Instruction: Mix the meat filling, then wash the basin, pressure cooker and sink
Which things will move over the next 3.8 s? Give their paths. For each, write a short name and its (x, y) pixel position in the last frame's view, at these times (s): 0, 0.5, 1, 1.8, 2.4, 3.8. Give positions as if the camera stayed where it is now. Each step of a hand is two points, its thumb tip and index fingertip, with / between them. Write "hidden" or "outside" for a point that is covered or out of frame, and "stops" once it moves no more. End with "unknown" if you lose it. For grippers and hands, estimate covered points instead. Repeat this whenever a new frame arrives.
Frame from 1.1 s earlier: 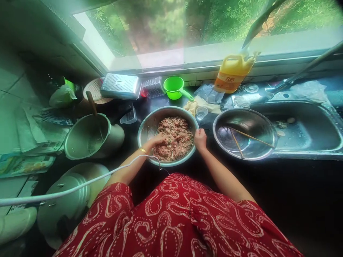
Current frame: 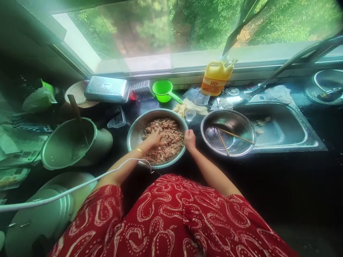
pair of wooden chopsticks: (229, 138) (229, 138) (229, 138) (204, 120) (187, 108) (190, 111)
left hand: (164, 141)/(165, 132) (166, 128)/(168, 130) unknown

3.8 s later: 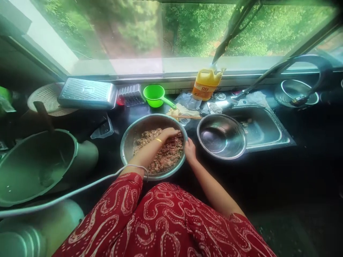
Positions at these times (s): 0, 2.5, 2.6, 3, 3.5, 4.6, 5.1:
minced meat filling: (159, 151) hidden (156, 159) (154, 156) hidden hidden (159, 154)
steel mixing basin: (154, 146) (151, 155) (151, 154) (151, 155) (151, 153) (156, 153) (156, 151)
right hand: (187, 142)/(183, 138) (182, 148)/(179, 145) (182, 148)/(179, 145) (183, 147)/(179, 145) (183, 144)/(178, 142) (184, 142)/(180, 141) (184, 142)/(181, 143)

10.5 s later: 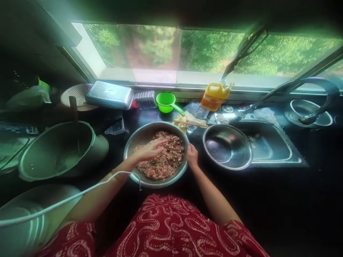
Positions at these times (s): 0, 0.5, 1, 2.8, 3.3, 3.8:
left hand: (165, 148)/(168, 140) (174, 153)/(173, 148) (163, 160)/(164, 158) (165, 159)/(162, 157) (156, 156)/(159, 150) (162, 139)/(163, 141)
right hand: (189, 146)/(185, 144) (189, 146)/(185, 143) (189, 145)/(184, 143) (190, 141)/(185, 141) (189, 155)/(186, 155) (186, 146)/(185, 140)

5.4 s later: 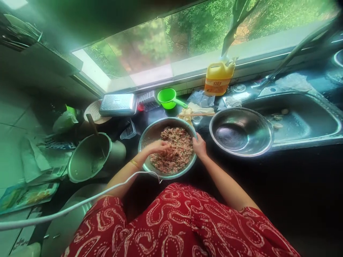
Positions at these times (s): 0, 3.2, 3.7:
right hand: (194, 138)/(192, 133) (194, 141)/(191, 141) (190, 151)/(190, 155)

